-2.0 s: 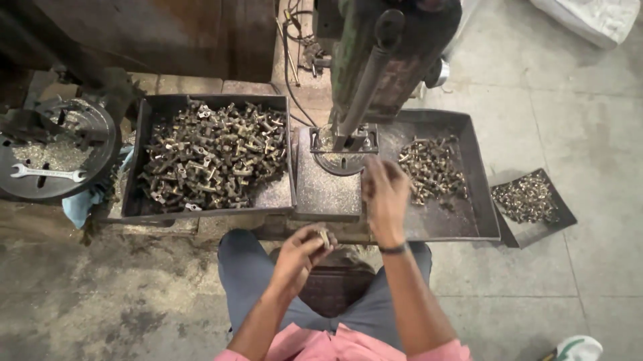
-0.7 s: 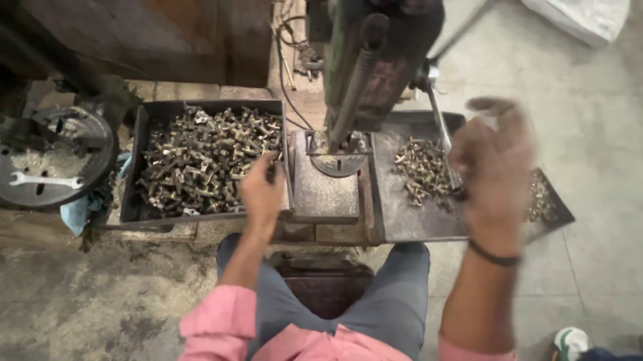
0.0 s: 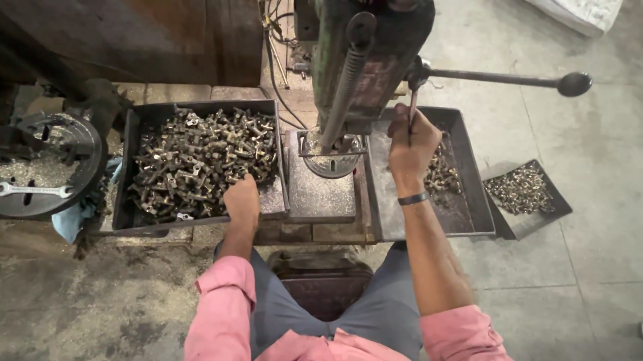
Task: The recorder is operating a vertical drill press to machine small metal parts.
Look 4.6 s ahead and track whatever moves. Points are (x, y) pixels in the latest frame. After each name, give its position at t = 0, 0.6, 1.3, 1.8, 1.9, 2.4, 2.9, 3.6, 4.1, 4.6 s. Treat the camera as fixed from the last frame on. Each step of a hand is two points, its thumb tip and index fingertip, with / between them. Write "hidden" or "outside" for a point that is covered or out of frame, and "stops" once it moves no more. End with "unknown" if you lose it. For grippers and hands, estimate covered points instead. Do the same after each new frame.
small brass part: hidden hidden (260, 197) (249, 198) (260, 197) (334, 146) stops
left hand: (247, 184)/(247, 186) (247, 189)/(247, 189) (259, 204)/(256, 194) (252, 200)/(247, 194) (258, 190)/(258, 188) (340, 157)/(336, 146) (291, 205)/(276, 199) (282, 234)/(278, 232) (264, 205)/(256, 199) (256, 212)/(255, 208)
right hand: (401, 106)/(394, 125) (400, 96)/(396, 116) (393, 101)/(386, 105) (335, 151)/(328, 155) (337, 148)/(330, 154) (446, 129)/(427, 135) (599, 48)/(542, 18) (398, 109)/(393, 126) (400, 108)/(395, 119) (399, 96)/(396, 108)

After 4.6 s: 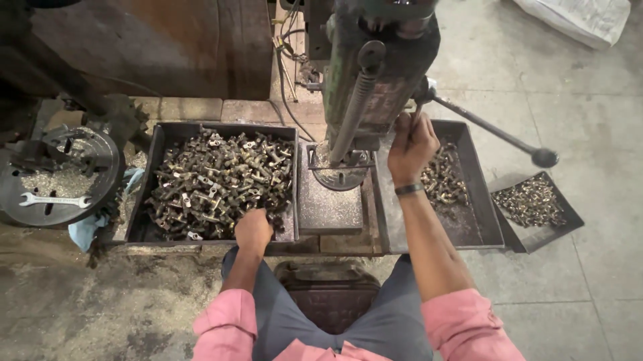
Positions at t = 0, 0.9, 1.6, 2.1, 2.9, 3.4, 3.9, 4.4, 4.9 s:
small brass part: hidden (273, 209) (341, 157) (342, 163) (342, 163) (342, 163) (342, 163) (346, 163) hidden
small brass part: hidden hidden hidden hidden hidden hidden (277, 213) (303, 189) (340, 158)
left hand: (265, 223)/(263, 219) (274, 210)/(265, 198) (342, 164)/(349, 144) (286, 206)/(278, 199) (282, 222)/(278, 211) (281, 222)/(279, 209) (282, 209)/(272, 207) (303, 198)/(299, 190) (347, 170)/(347, 158)
right hand: (406, 112)/(403, 124) (349, 158)/(342, 164) (465, 100)/(451, 112) (407, 138)/(436, 121) (408, 124)/(402, 138) (407, 114)/(403, 127) (400, 132)/(395, 134) (354, 156)/(344, 163) (469, 111)/(442, 115)

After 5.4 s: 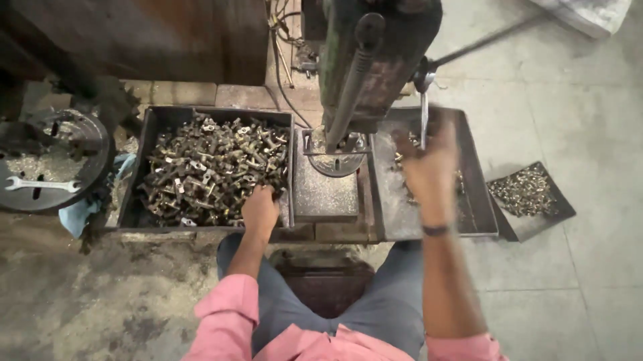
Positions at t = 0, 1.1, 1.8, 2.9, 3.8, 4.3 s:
small brass part: hidden hidden (272, 201) (340, 147) stops
left hand: (273, 201)/(270, 196) (270, 212)/(272, 208) (278, 207)/(269, 199) (334, 167)/(334, 152) (274, 179)/(275, 171) (280, 204)/(275, 197)
right hand: (408, 127)/(429, 118) (409, 112)/(403, 123) (398, 108)/(397, 113) (543, 3)/outside (410, 107)/(406, 123) (409, 102)/(408, 119)

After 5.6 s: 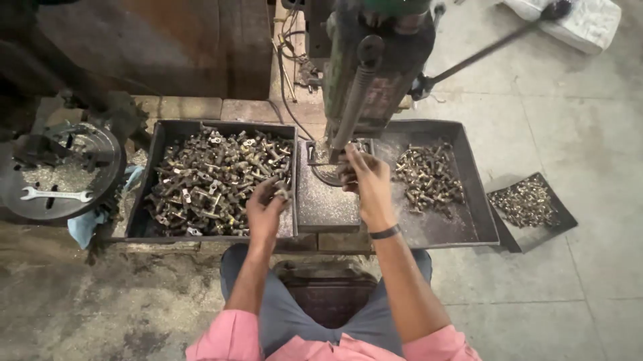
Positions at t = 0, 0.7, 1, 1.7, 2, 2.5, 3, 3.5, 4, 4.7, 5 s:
small brass part: (281, 193) (341, 148) (344, 152) (344, 152) (344, 152) (344, 152) (344, 152) (344, 154) hidden hidden hidden
small brass part: hidden hidden hidden hidden hidden hidden hidden (274, 186) (342, 149) stops
left hand: (281, 193)/(277, 178) (348, 160)/(349, 137) (340, 172)/(337, 149) (276, 206)/(277, 197) (274, 212)/(274, 206) (284, 214)/(277, 204) (289, 205)/(280, 199) (278, 191)/(272, 183) (350, 162)/(350, 140) (285, 185)/(283, 175) (280, 193)/(281, 184)
right hand: (354, 151)/(345, 159) (453, 110)/(429, 114) outside (411, 121)/(406, 139) (412, 118)/(406, 131) (411, 112)/(404, 122) (413, 91)/(405, 94) (352, 154)/(344, 159) (446, 123)/(427, 127) (409, 120)/(409, 132) (410, 116)/(403, 132)

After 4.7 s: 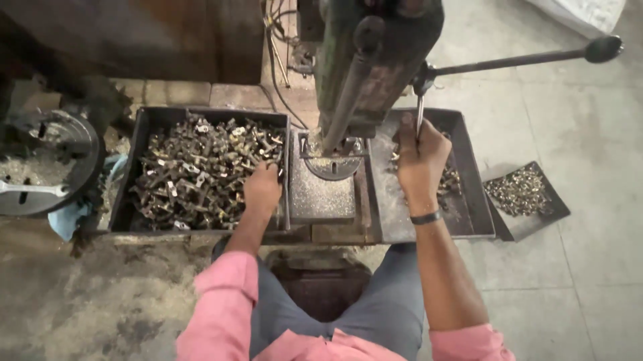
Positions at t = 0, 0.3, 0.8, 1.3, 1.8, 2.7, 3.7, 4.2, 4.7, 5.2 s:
small brass part: hidden hidden hidden hidden (276, 195) (337, 152) (337, 152) (337, 152) (337, 152) (343, 152)
small brass part: hidden hidden hidden hidden hidden hidden (272, 192) (268, 192) (264, 187) (302, 177)
left hand: (276, 182)/(273, 171) (271, 189)/(272, 181) (278, 213)/(273, 200) (277, 204)/(272, 196) (276, 197)/(273, 183) (316, 171)/(309, 149) (274, 196)/(269, 191) (272, 193)/(267, 185) (266, 192)/(262, 179) (299, 182)/(294, 159)
right hand: (403, 116)/(403, 129) (405, 112)/(398, 129) (404, 109)/(399, 120) (399, 87)/(395, 94) (342, 151)/(331, 156) (532, 47)/(508, 51) (406, 108)/(399, 130) (409, 99)/(401, 111) (401, 161)/(393, 170) (353, 148)/(343, 155)

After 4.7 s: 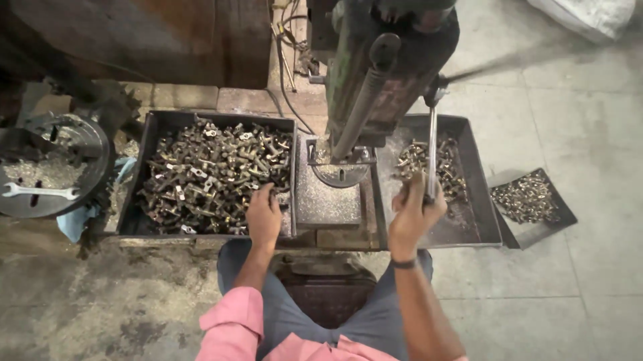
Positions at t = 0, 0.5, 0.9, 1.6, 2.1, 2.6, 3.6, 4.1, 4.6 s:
small brass part: (272, 192) (310, 182) (341, 156) (346, 159) (346, 159) (346, 159) (347, 163) (422, 145) hidden
small brass part: hidden hidden hidden hidden hidden hidden (284, 202) (342, 150) (344, 157)
left hand: (274, 197)/(270, 184) (307, 188)/(303, 165) (348, 163)/(348, 143) (280, 209)/(283, 203) (281, 214)/(283, 202) (289, 214)/(285, 201) (291, 202)/(287, 193) (351, 167)/(352, 144) (309, 185)/(308, 170)
right hand: (409, 168)/(401, 178) (362, 155)/(352, 161) (473, 89)/(451, 92) (414, 126)/(408, 145) (417, 119)/(410, 132) (416, 111)/(410, 123) (351, 156)/(342, 165) (425, 157)/(412, 166) (579, 98)/(522, 98)

